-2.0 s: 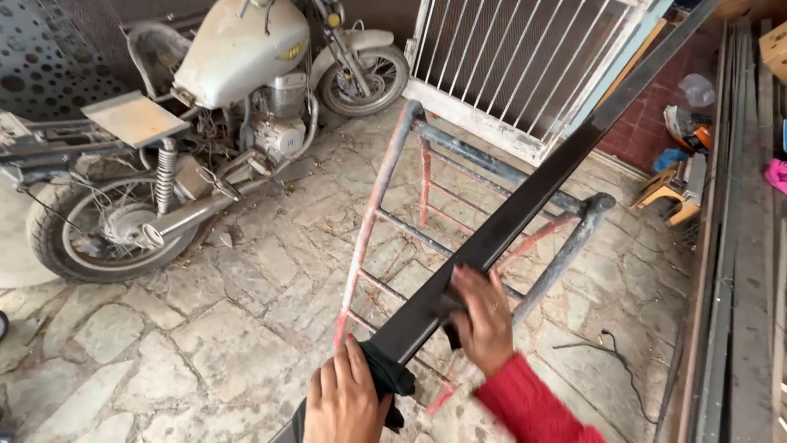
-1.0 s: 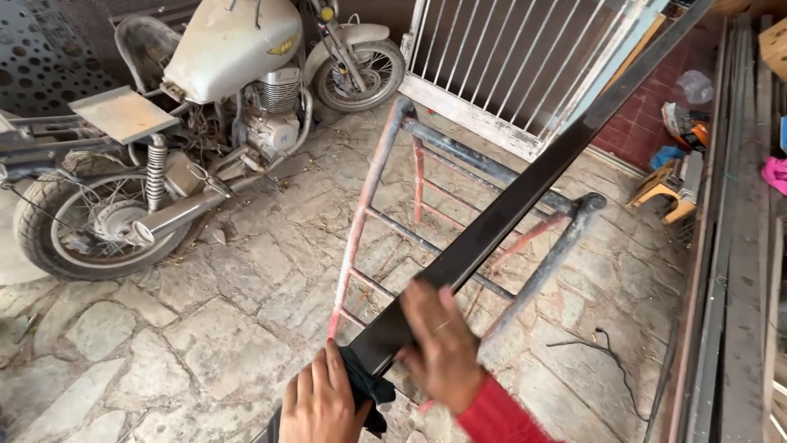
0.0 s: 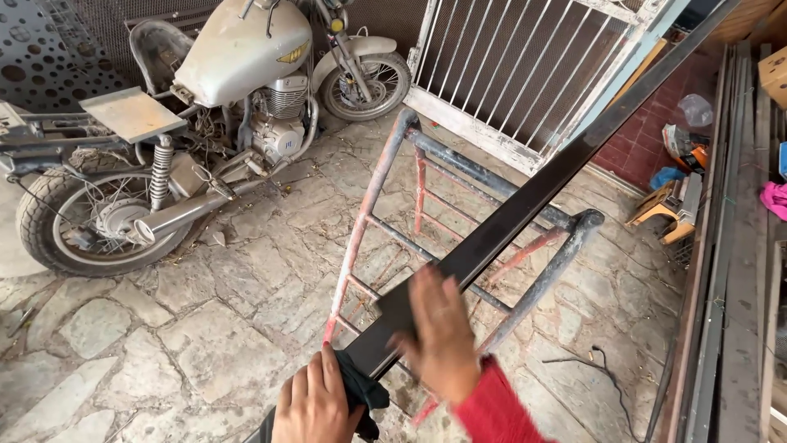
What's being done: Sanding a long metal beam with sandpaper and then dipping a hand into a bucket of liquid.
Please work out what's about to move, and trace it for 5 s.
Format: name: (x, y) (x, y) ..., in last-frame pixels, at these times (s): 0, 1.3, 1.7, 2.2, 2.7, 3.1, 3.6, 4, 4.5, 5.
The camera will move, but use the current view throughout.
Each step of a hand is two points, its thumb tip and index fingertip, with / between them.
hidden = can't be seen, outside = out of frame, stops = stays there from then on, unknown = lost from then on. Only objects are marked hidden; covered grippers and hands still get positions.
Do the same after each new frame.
dark sandpaper sheet: (408, 308) (439, 306) (450, 286) (423, 314) (414, 330) (402, 300) (413, 272) (406, 282) (396, 358) (398, 327)
left hand: (355, 396)/(323, 344) (355, 402)/(322, 344) (350, 402)/(320, 343) (360, 394)/(323, 342) (371, 371)/(330, 341) (339, 373)/(323, 341) (332, 347)/(324, 344) (329, 349)/(324, 343) (336, 377)/(324, 344) (353, 385)/(324, 343)
right hand: (383, 334)/(411, 272) (417, 340)/(440, 270) (433, 311)/(443, 250) (401, 362)/(402, 282) (404, 379)/(400, 295) (377, 340)/(403, 269) (374, 275)/(400, 243) (383, 294)/(397, 251) (397, 413)/(391, 346) (396, 357)/(395, 296)

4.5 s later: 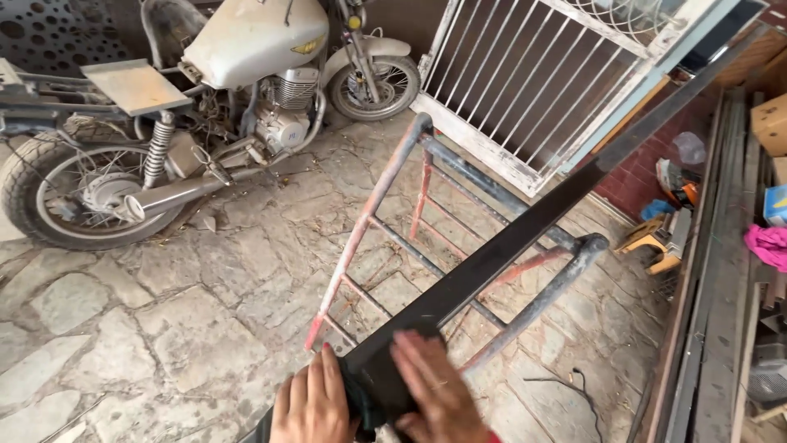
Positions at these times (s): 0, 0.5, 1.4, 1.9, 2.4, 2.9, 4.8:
dark sandpaper sheet: (403, 367) (407, 334) (426, 336) (435, 275) (430, 288) (485, 249) (499, 250)
left hand: (336, 381)/(325, 345) (349, 390)/(324, 343) (351, 398)/(323, 343) (334, 353)/(322, 344) (334, 346)/(322, 345) (337, 339)/(320, 344) unknown
right hand: (402, 425)/(398, 353) (404, 366)/(405, 301) (412, 362)/(432, 307) (411, 290)/(443, 247) (408, 291)/(452, 247) (454, 253)/(495, 231) (472, 267)/(510, 227)

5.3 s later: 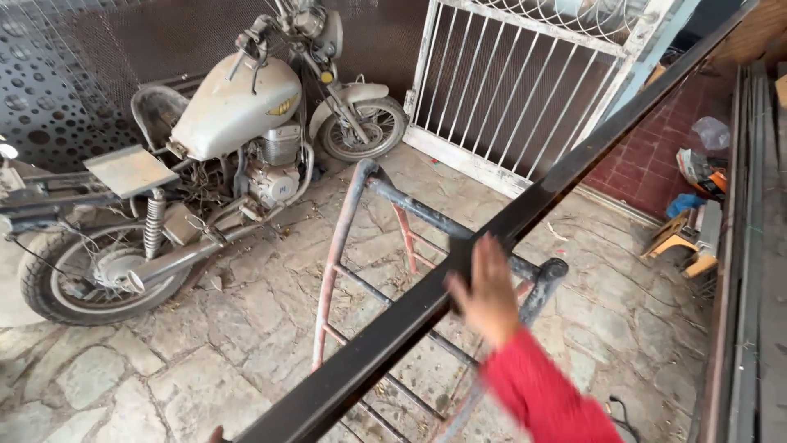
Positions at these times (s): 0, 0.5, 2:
dark sandpaper sheet: (469, 260) (477, 241) (437, 258)
right hand: (430, 313)/(444, 262) (455, 241)/(493, 217) (411, 251)/(435, 229)

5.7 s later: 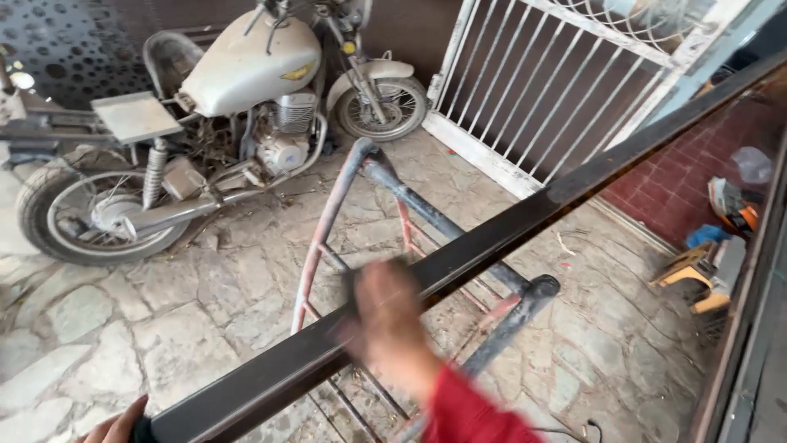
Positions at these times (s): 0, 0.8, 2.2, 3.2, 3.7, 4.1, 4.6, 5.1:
dark sandpaper sheet: (371, 293) (379, 292) outside (313, 344) outside outside (270, 379) (269, 390)
left hand: (146, 439)/(148, 397) outside/(124, 391) outside/(116, 396) outside/(124, 402) outside/(121, 405) outside/(118, 407) outside/(128, 406) outside/(128, 404)
right hand: (372, 268)/(360, 271) (364, 301)/(357, 262) outside/(161, 424) (283, 383)/(308, 313) outside/(157, 431) outside/(174, 418) (239, 442)/(264, 348) outside/(254, 360)

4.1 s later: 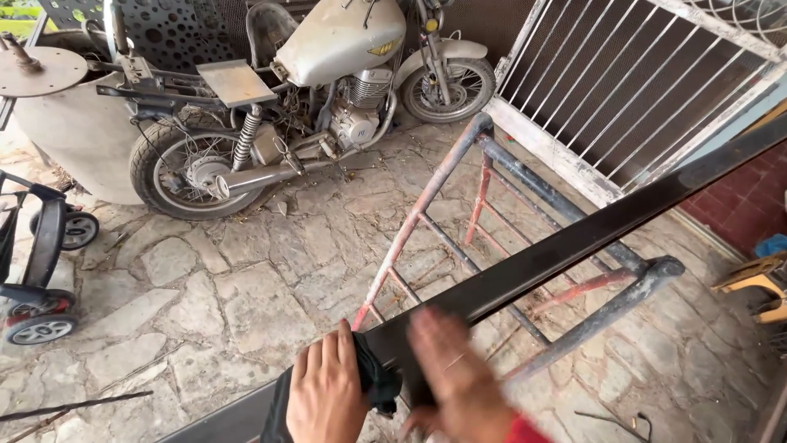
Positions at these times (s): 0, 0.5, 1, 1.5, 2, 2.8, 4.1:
dark sandpaper sheet: (413, 349) (473, 310) (468, 320) (428, 320) (478, 302) (476, 279) (547, 242)
left hand: (362, 365)/(341, 321) (368, 385)/(341, 322) (376, 384)/(343, 320) (369, 376)/(340, 319) (367, 367)/(342, 320) (355, 351)/(343, 321) (375, 344)/(354, 315)
right hand: (404, 424)/(414, 329) (437, 361)/(477, 283) (441, 365)/(460, 293) (391, 372)/(415, 300) (445, 346)/(473, 280) (468, 317)/(465, 255) (521, 249)/(521, 229)

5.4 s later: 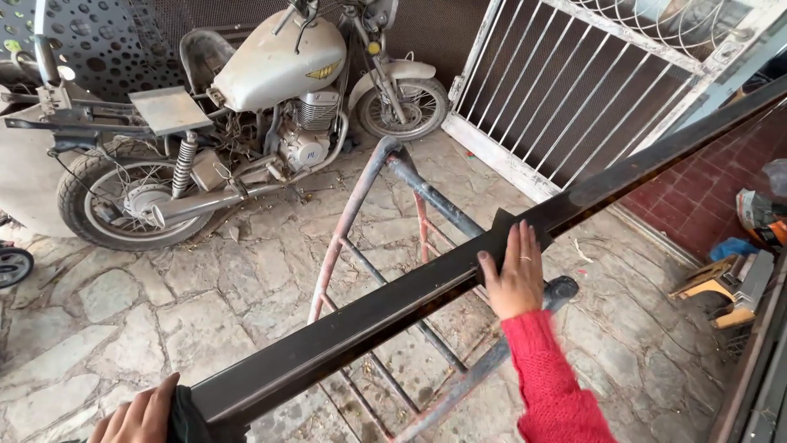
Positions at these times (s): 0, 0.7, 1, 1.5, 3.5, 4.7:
dark sandpaper sheet: (507, 244) (395, 302) (401, 291) (359, 325) (432, 289) (439, 302)
left hand: (186, 415)/(175, 373) (187, 412)/(181, 375) (177, 405)/(179, 374) (182, 402)/(180, 371) (198, 393)/(192, 372) (191, 392)/(189, 370)
right hand: (484, 249)/(516, 222) (399, 293)/(396, 275) (409, 288)/(412, 291) (320, 395)/(338, 305) (416, 316)/(428, 266) (410, 341)/(428, 277)

